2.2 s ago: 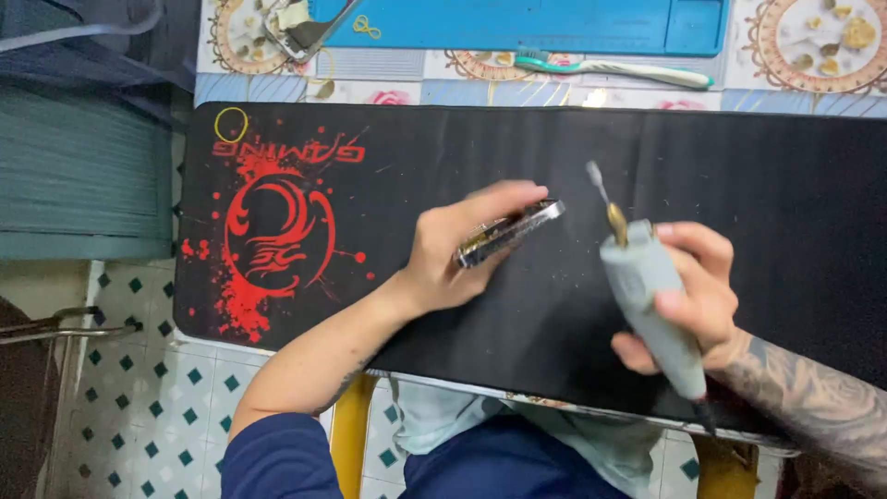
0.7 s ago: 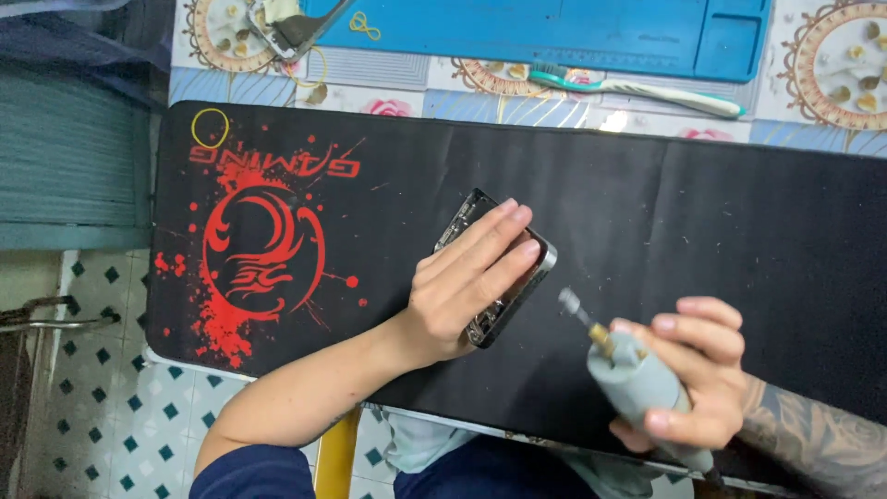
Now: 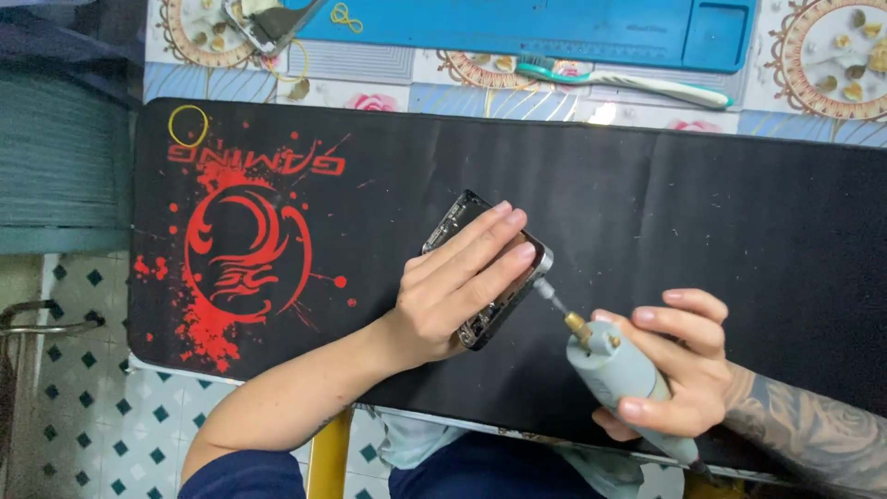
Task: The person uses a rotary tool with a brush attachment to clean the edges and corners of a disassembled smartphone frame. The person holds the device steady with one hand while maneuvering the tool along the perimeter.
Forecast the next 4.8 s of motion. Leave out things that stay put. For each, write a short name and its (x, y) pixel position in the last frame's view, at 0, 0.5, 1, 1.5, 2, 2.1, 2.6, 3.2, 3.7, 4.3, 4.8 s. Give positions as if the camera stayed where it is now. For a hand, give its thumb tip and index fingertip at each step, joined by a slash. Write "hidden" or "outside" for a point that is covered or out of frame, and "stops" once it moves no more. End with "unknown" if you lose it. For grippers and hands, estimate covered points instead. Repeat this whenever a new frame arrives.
right hand: (609, 433)/(625, 398) (614, 421)/(632, 389) (620, 422)/(636, 380) (617, 421)/(633, 387) (605, 423)/(613, 387) (610, 422)/(628, 393) (603, 413)/(622, 385) (607, 415)/(635, 394) (601, 410)/(629, 391) (608, 417)/(627, 392) (604, 417)/(623, 390)

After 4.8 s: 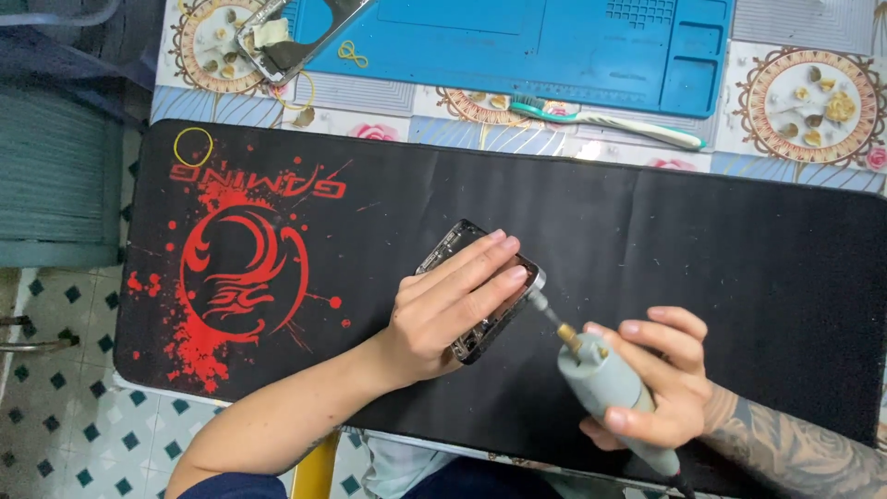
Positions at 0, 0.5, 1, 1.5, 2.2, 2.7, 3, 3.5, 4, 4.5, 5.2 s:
disassembled black smartphone: (480, 290) (476, 288) (478, 289) (477, 289) (477, 288) (479, 289) (482, 288) (481, 287) (483, 296) (454, 285) (477, 286)
grey rotary tool: (614, 396) (610, 395) (609, 405) (610, 403) (611, 399) (607, 403) (607, 403) (614, 389) (643, 350) (650, 330) (623, 407)
left hand: (511, 295)/(521, 273) (507, 292)/(517, 269) (509, 292)/(519, 269) (509, 293)/(519, 271) (509, 291)/(519, 269) (510, 293)/(521, 271) (512, 291)/(522, 269) (516, 288)/(523, 267) (498, 330)/(482, 233) (501, 331)/(412, 258) (509, 324)/(516, 267)
right hand: (592, 438)/(609, 409) (589, 438)/(601, 407) (589, 447)/(603, 420) (586, 441)/(603, 417) (590, 442)/(605, 412) (587, 446)/(601, 419) (582, 441)/(600, 418) (588, 430)/(608, 402) (614, 388)/(645, 334) (620, 358)/(644, 300) (590, 445)/(627, 425)

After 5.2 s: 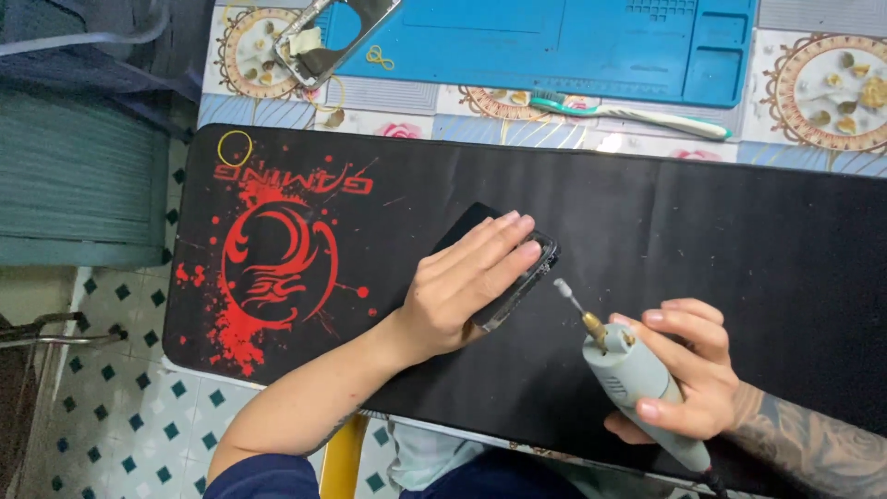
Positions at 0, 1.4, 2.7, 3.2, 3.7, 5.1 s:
grey rotary tool: (640, 388) (624, 401) (613, 404) (611, 407) (611, 404) (618, 397)
left hand: (526, 304)/(532, 249) (511, 307)/(533, 246) (505, 305)/(531, 244) (510, 313)/(531, 244) (509, 309)/(530, 244) (504, 293)/(527, 241)
right hand: (607, 427)/(642, 402) (607, 441)/(620, 415) (597, 439)/(603, 419) (596, 439)/(600, 420) (595, 437)/(602, 415) (593, 436)/(606, 406)

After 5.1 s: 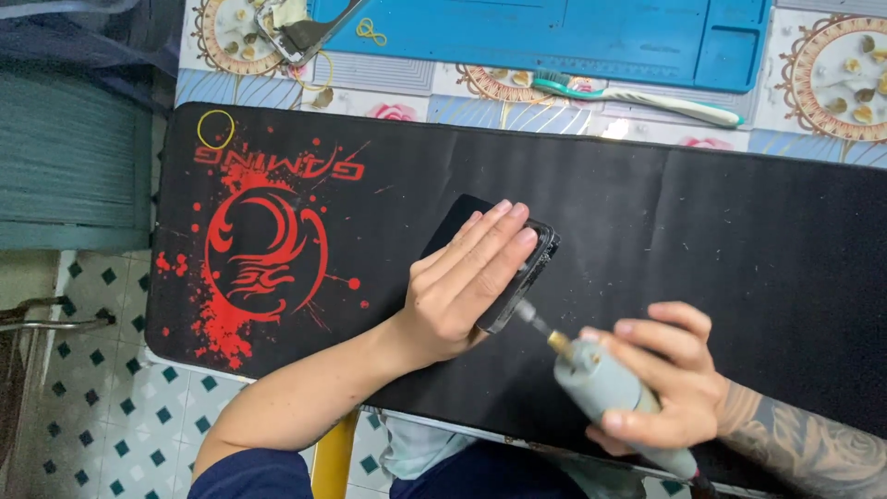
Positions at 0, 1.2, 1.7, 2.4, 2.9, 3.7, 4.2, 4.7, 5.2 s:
grey rotary tool: (619, 402) (623, 395) (621, 394) (616, 405) (597, 418) (615, 407) stops
left hand: (502, 294)/(527, 238) (505, 305)/(526, 239) (503, 301)/(524, 239) (506, 314)/(530, 243) (494, 288)/(531, 243) (510, 317)/(534, 245) (508, 312)/(535, 245) (510, 319)/(533, 243) (503, 334)/(534, 247)
right hand: (592, 441)/(607, 412) (606, 441)/(618, 401) (594, 434)/(613, 403) (592, 445)/(605, 417) (590, 453)/(566, 426) (595, 444)/(605, 420) (592, 447)/(603, 419) (596, 446)/(606, 416) (594, 451)/(603, 423)

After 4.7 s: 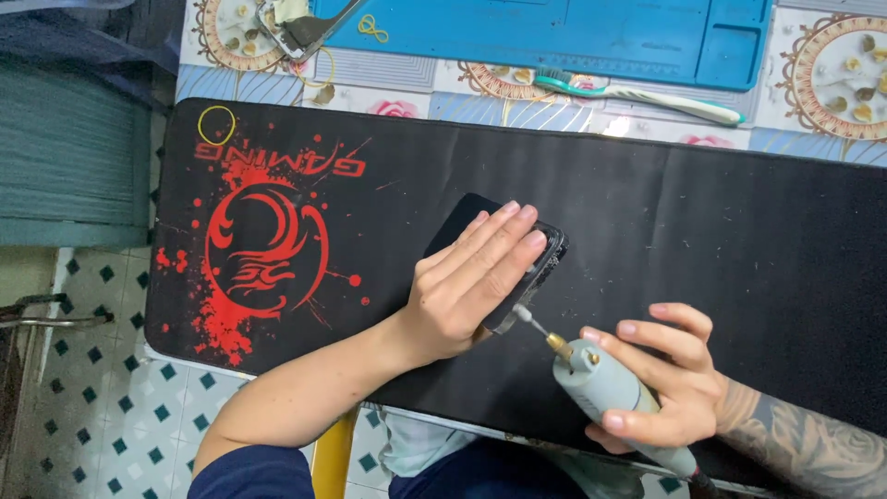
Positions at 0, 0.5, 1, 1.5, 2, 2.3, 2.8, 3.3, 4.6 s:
left hand: (513, 313)/(537, 238) (506, 328)/(537, 242) (511, 309)/(536, 242) (508, 319)/(532, 238) (506, 301)/(531, 240) (513, 308)/(530, 242) (503, 310)/(521, 248) (501, 311)/(534, 252) (502, 304)/(536, 254)
right hand: (597, 441)/(608, 411) (595, 446)/(605, 418) (595, 445)/(604, 416) (602, 449)/(613, 421) (594, 442)/(611, 409) (590, 443)/(605, 419) (588, 440)/(611, 415) (617, 444)/(633, 402) (598, 437)/(619, 405)

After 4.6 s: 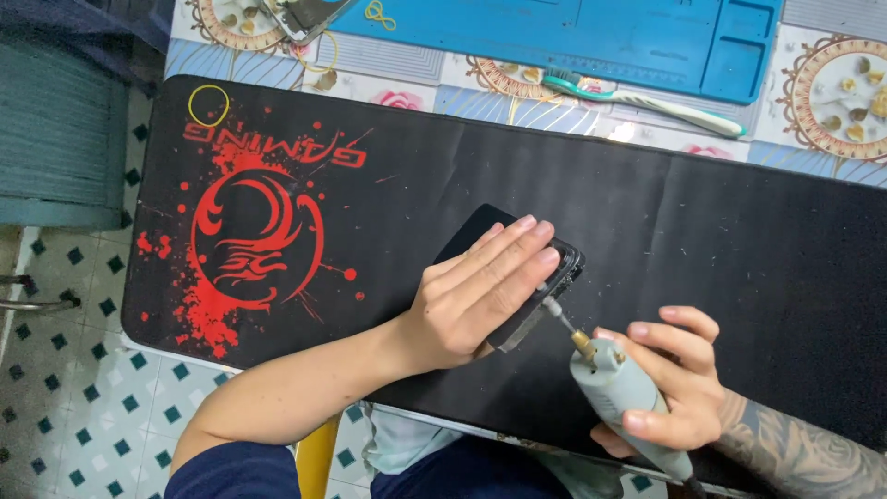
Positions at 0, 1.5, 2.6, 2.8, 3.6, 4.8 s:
grey rotary tool: (628, 402) (611, 416) (624, 407) (620, 408) (621, 404) (611, 411)
left hand: (516, 306)/(551, 257) (519, 329)/(549, 254) (515, 326)/(549, 252) (518, 318)/(548, 254) (517, 308)/(548, 254) (522, 323)/(545, 254)
right hand: (601, 441)/(628, 412) (595, 457)/(607, 434) (605, 454)/(624, 418) (595, 447)/(617, 423) (596, 446)/(624, 418) (587, 450)/(609, 432)

